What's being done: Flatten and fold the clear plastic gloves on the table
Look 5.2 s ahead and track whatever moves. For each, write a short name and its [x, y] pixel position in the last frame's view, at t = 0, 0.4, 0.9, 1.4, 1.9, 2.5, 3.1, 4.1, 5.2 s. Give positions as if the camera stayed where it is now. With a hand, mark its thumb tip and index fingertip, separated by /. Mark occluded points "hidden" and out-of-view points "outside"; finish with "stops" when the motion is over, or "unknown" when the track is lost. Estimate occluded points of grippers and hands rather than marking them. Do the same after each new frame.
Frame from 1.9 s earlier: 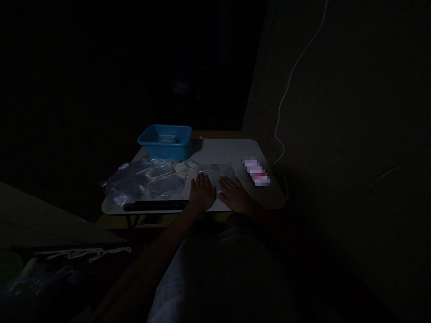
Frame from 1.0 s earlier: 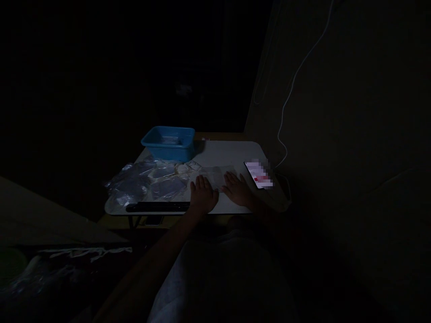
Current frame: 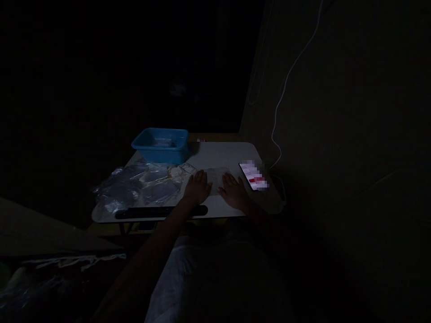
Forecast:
left hand: [211, 184]/[206, 173] [209, 183]/[204, 173] [209, 184]/[201, 173] [211, 186]/[211, 173] [218, 194]/[218, 194] [204, 169]/[206, 170] [203, 176]/[200, 180] [201, 183]/[200, 184] [198, 184]/[201, 184]

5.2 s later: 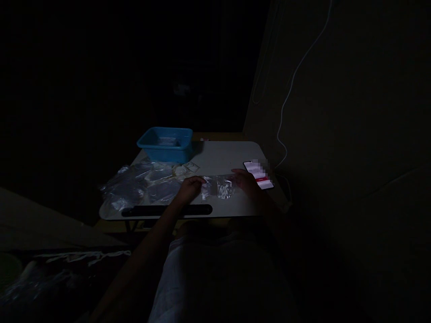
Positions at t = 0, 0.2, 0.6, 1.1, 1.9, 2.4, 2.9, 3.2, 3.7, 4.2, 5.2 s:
left hand: [202, 183]/[205, 183] [202, 181]/[204, 179] [203, 178]/[206, 170] [211, 184]/[208, 174] stops
right hand: [235, 174]/[232, 171] [232, 179]/[232, 169] [235, 174]/[233, 168] [235, 175]/[231, 169] [214, 180]/[212, 169] [206, 186]/[205, 177] [213, 184]/[219, 174] [217, 184]/[222, 174] [218, 185]/[227, 173] [220, 184]/[230, 173] [206, 192]/[206, 178]

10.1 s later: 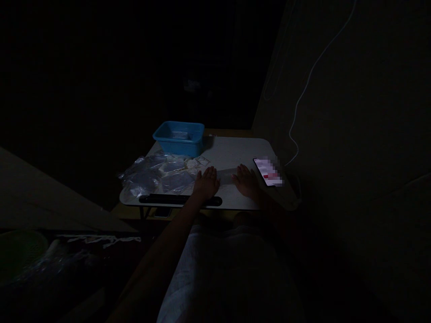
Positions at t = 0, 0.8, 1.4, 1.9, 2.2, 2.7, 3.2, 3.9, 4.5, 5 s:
clear plastic glove: [226, 176] [223, 176] [225, 177] [227, 176] [227, 176] [228, 178] [228, 180] [231, 165] [228, 168] [229, 171]
left hand: [219, 179]/[216, 170] [218, 179]/[217, 169] [218, 179]/[217, 170] [218, 179]/[217, 170] [217, 179]/[216, 169] [217, 182]/[219, 168] [219, 175]/[217, 176] [225, 167]/[222, 169] [224, 165]/[220, 171] [220, 167]/[221, 171]
right hand: [232, 175]/[237, 167] [227, 177]/[227, 166] [231, 177]/[234, 169] [236, 174]/[238, 165] [239, 173]/[239, 163] [234, 175]/[229, 162] [227, 171]/[227, 174] [235, 164]/[235, 167] stops

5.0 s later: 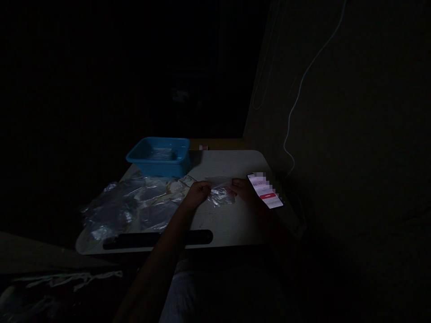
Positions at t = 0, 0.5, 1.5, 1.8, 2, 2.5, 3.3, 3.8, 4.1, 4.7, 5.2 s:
left hand: [210, 188]/[212, 193] [210, 190]/[215, 191] [215, 192]/[220, 183] [218, 193]/[222, 187] [219, 194]/[223, 188] [217, 193]/[219, 185] [225, 198]/[228, 185] [237, 189]/[229, 180] [234, 188]/[228, 182] [223, 190]/[221, 183] [217, 195]/[215, 182]
right hand: [228, 186]/[228, 190] [230, 184]/[226, 186] [235, 185]/[228, 177] [234, 185]/[228, 177] [227, 189]/[222, 180] [220, 197]/[225, 183] [220, 202]/[225, 183] [224, 201]/[224, 183] [223, 201]/[223, 183] [221, 200]/[226, 183] [219, 201]/[226, 183]

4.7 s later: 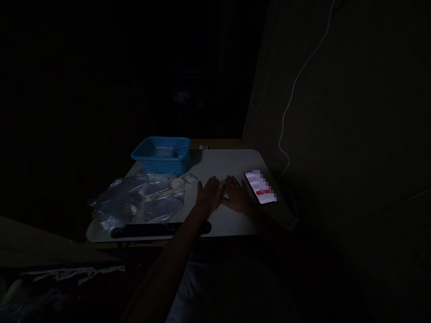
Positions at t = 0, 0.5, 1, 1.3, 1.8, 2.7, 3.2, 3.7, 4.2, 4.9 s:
right hand: [220, 196]/[224, 181] [218, 196]/[224, 180] [224, 190]/[224, 174] [215, 194]/[214, 180] [215, 193]/[216, 181] unknown

